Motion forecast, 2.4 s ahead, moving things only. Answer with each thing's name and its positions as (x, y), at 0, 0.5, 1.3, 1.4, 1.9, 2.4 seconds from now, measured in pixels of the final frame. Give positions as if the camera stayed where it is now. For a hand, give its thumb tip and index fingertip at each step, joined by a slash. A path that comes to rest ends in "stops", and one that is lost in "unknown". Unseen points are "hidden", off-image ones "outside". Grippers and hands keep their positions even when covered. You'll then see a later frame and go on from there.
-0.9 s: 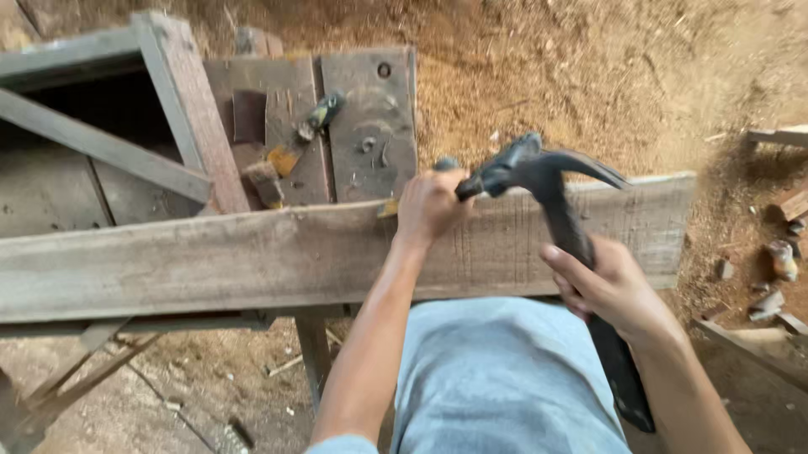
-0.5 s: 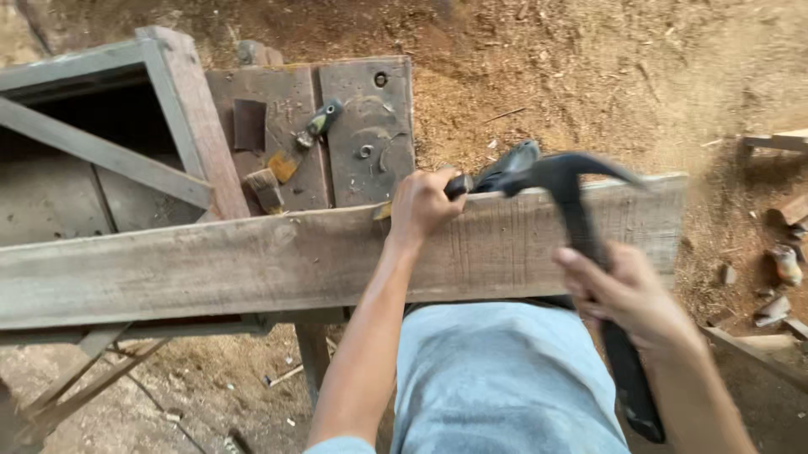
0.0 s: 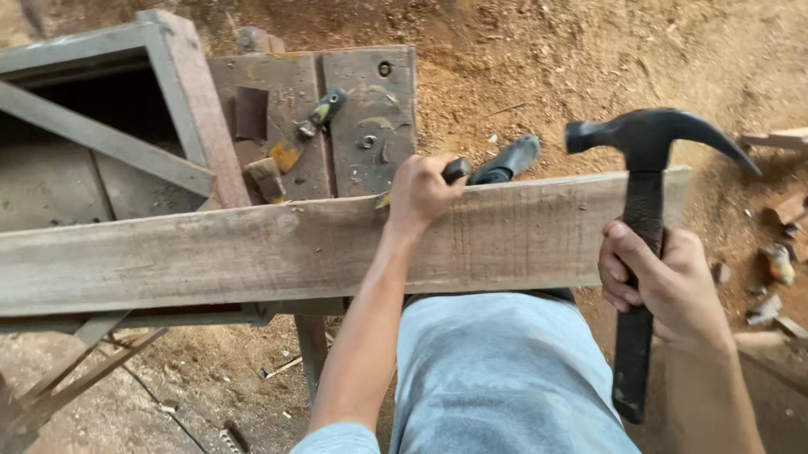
black claw hammer: (641, 246) (561, 247) (561, 236) (614, 254) (628, 229) (546, 239)
right hand: (602, 220)/(609, 258) (533, 242)/(555, 262) (544, 244)/(564, 262) (577, 247)/(581, 254) (586, 222)/(587, 236) (529, 227)/(549, 251)

